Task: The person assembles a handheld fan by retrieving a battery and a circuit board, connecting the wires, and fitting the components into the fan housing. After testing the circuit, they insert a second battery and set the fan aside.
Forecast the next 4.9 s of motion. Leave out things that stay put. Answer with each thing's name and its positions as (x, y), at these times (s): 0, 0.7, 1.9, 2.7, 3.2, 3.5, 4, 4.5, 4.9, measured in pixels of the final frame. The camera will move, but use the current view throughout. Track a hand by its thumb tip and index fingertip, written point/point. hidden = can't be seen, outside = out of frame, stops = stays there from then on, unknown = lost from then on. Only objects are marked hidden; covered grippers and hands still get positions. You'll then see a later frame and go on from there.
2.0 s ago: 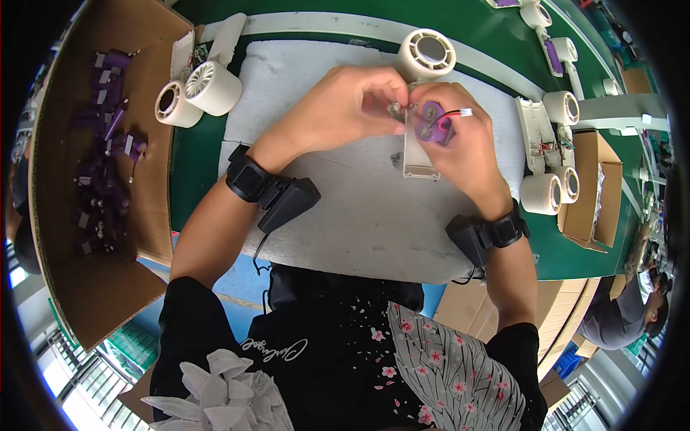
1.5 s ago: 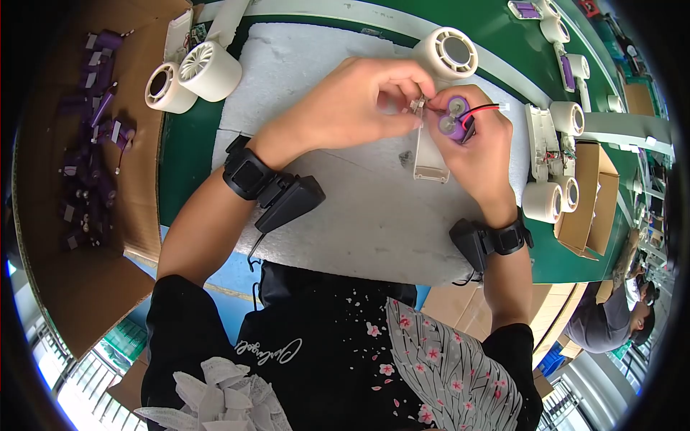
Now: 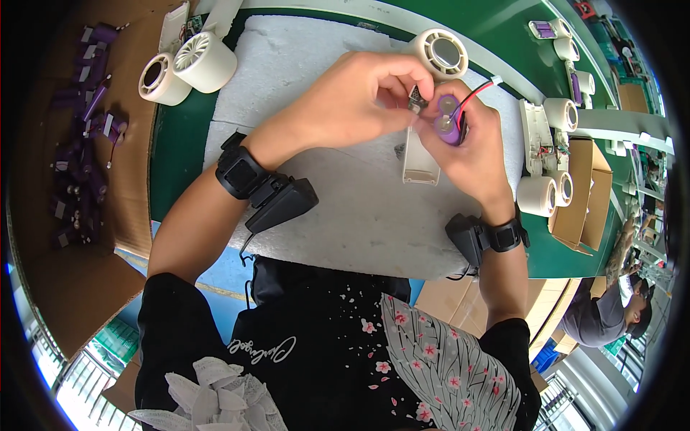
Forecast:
purple battery pack: (450, 120) (467, 122) (461, 129) (460, 133) (460, 131) (460, 129) (456, 121) (459, 119) (461, 117)
small green circuit board: (417, 100) (403, 93) (402, 82) (407, 82) (411, 84) (417, 86) (423, 90) (426, 92) (429, 92)
left hand: (404, 118)/(424, 102) (399, 114)/(418, 102) (391, 105)/(421, 78) (397, 101)/(417, 77) (400, 104)/(421, 79) (397, 105)/(428, 80) (400, 98)/(434, 76) (401, 100)/(427, 80) (397, 99)/(420, 82)
right hand: (418, 119)/(431, 108) (476, 83)/(457, 87) (425, 115)/(420, 103) (427, 114)/(422, 104) unknown

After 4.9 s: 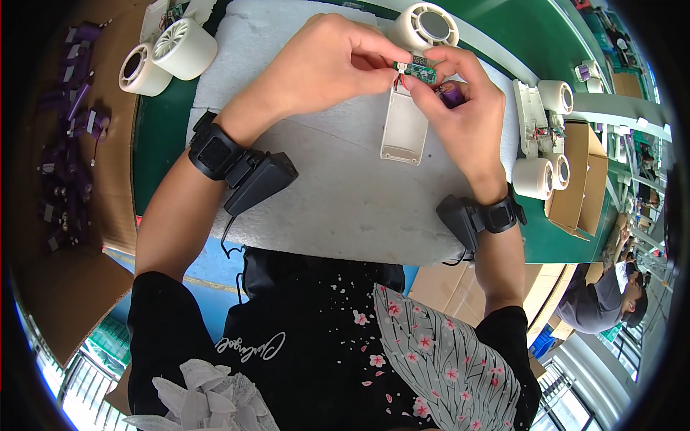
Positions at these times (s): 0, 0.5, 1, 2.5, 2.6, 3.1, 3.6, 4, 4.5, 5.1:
white handheld fan housing: (412, 87) (412, 88) (413, 86) (411, 86) (411, 86) (411, 87) (396, 66) (391, 58) (407, 63) (426, 77)
purple battery pack: (452, 95) (452, 95) (453, 94) (453, 95) (452, 96) (458, 94) (448, 99) (440, 91) stops
small green circuit board: (417, 70) (420, 71) (421, 72) (415, 74) (414, 75) (404, 79) (394, 66) (389, 57) (407, 64) (427, 78)
left hand: (384, 78)/(408, 60) (383, 79)/(406, 64) (383, 79)/(405, 66) (401, 92)/(412, 63) (400, 91)/(413, 62) (391, 91)/(419, 79) (373, 76)/(408, 60) (374, 66)/(402, 50) (389, 71)/(415, 59) (398, 84)/(426, 72)
right hand: (407, 80)/(424, 58) (409, 82)/(418, 49) (411, 80)/(418, 52) (417, 82)/(425, 67) (417, 83)/(425, 67) (418, 81)/(431, 73) (414, 114)/(414, 81) (444, 95)/(441, 81) outside outside

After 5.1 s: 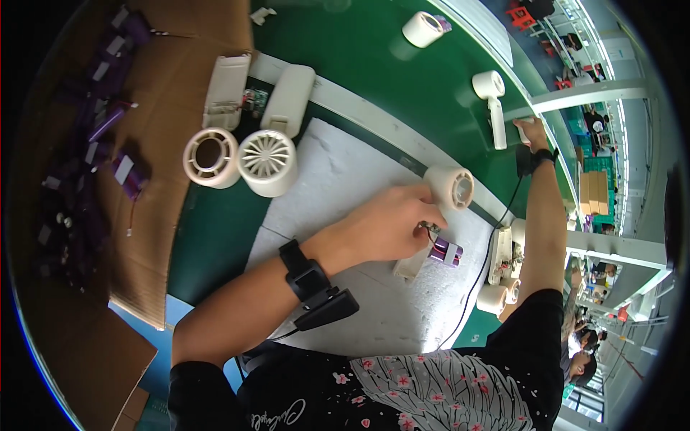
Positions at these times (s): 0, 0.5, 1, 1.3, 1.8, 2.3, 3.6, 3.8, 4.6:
white handheld fan housing: (430, 226) (422, 218) (442, 188) (418, 217) (409, 217) (411, 217) (412, 224) stops
purple battery pack: (446, 252) (446, 252) (446, 252) (446, 252) (432, 242) stops
small green circuit board: (430, 226) (422, 215) (419, 215) (417, 214) (410, 215) (413, 213) stops
white handheld fan housing: (523, 131) (408, 81) (303, 154) (297, 171) stops
left hand: (408, 228)/(430, 221) (413, 221)/(428, 216) (416, 218)/(432, 213) (409, 220)/(429, 212) (396, 220)/(421, 212) (399, 220)/(422, 210) (410, 225)/(429, 211) stops
right hand: (500, 110)/(517, 107) (408, 125)/(416, 80) (321, 218)/(323, 159) (452, 241)/(460, 209) (431, 254)/(439, 238) (438, 250)/(440, 243) (442, 247)/(446, 245) (445, 244)/(449, 243) (493, 213)/(489, 203)

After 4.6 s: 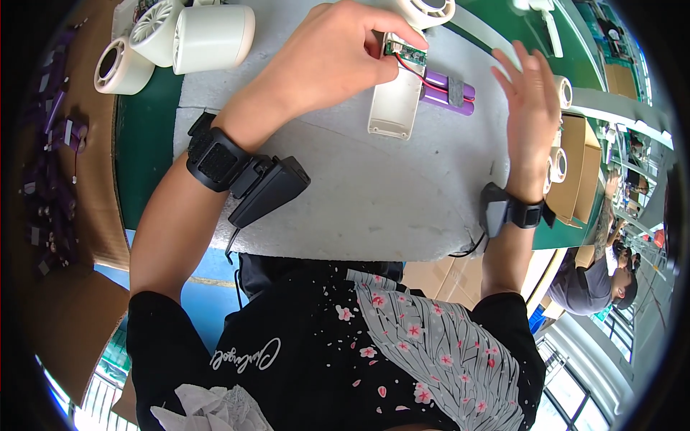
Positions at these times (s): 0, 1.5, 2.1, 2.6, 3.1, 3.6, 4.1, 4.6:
white handheld fan housing: (403, 62) (412, 83) (400, 83) (387, 88) (385, 86) (385, 88) (383, 91) (418, 48)
purple battery pack: (447, 93) (464, 110) (435, 118) (409, 111) (406, 107) (405, 105) (399, 109) (413, 89)
small green circuit board: (405, 52) (418, 63) (413, 61) (416, 62) (418, 60) (418, 62) (410, 58) (410, 54)
left hand: (400, 63)/(427, 46) (416, 67)/(433, 49) (412, 66)/(430, 49) (411, 61)/(431, 50) (405, 58)/(428, 50) (414, 64)/(437, 57) (412, 75)/(425, 49) (401, 87)/(420, 54)
right hand: (528, 62)/(520, 50) (479, 160)/(444, 62) (433, 168)/(434, 71) (407, 153)/(411, 76) (413, 147)/(414, 96) (412, 143)/(416, 98) (406, 134)/(418, 92) (406, 135)/(421, 70)

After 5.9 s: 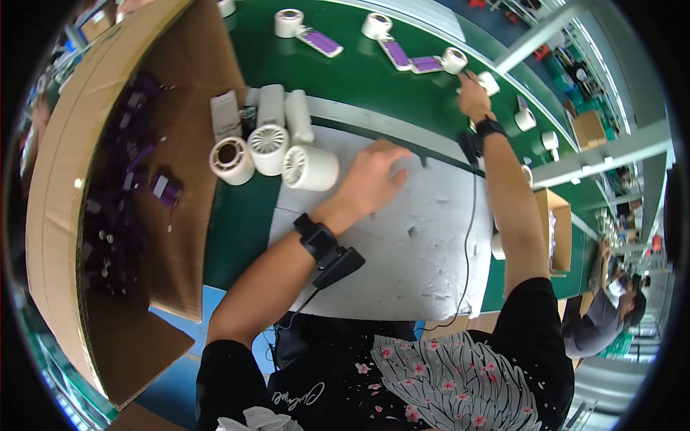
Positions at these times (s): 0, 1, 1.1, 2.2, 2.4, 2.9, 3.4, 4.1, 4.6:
white handheld fan housing: (482, 85) (420, 176) (421, 180) (423, 188) (432, 150) (428, 174) (424, 199) stops
purple battery pack: (165, 189) (165, 189) (165, 189) (165, 189) (162, 188) (373, 231) (451, 203) (437, 216) (440, 218)
small green circuit board: hidden (415, 169) (417, 173) hidden hidden hidden (404, 196) stops
left hand: (403, 169)/(408, 150) (416, 192)/(429, 173) (416, 192)/(429, 174) (422, 197)/(427, 176) (422, 194)/(420, 176) (422, 207)/(424, 192) (413, 219)/(412, 197) (403, 215)/(417, 193) (405, 215)/(420, 196)
right hand: (464, 93)/(460, 76) (479, 201)/(475, 186) (473, 200)/(469, 184) (195, 233)/(174, 222) (188, 208)/(181, 205) (401, 133)/(375, 178) (425, 201)/(432, 191) (414, 213)/(415, 203) (416, 215)/(416, 208)

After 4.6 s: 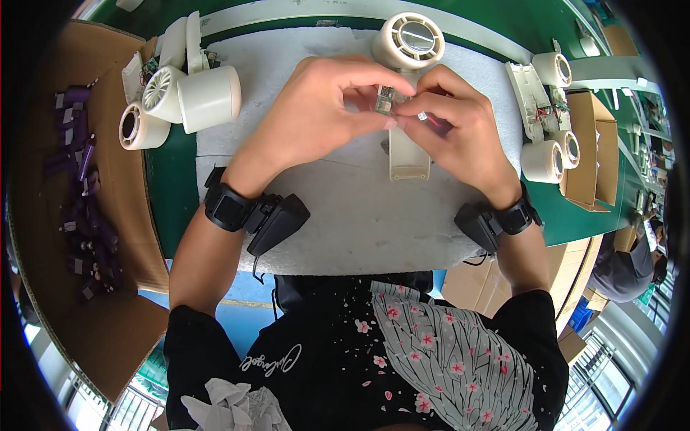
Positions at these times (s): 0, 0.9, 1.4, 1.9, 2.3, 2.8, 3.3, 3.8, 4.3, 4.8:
small green circuit board: (385, 99) (377, 100) (374, 96) (377, 90) (379, 95) (382, 89) (390, 86) (397, 80) (407, 87) (409, 81)
left hand: (384, 124)/(403, 94) (386, 121)/(386, 107) (406, 109)/(390, 105) (391, 112)/(392, 96) (384, 121)/(397, 95) (371, 112)/(390, 80) (374, 107)/(381, 80) (374, 100)/(389, 64) (399, 103)/(420, 64) (375, 93)/(399, 63)
right hand: (405, 121)/(402, 112) (405, 121)/(401, 110) (402, 118)/(403, 101) (408, 108)/(405, 102) (405, 117)/(403, 110) (405, 113)/(403, 109) (409, 112)/(403, 108) (409, 110)/(403, 108) (408, 110)/(421, 63) (406, 100)/(417, 65)

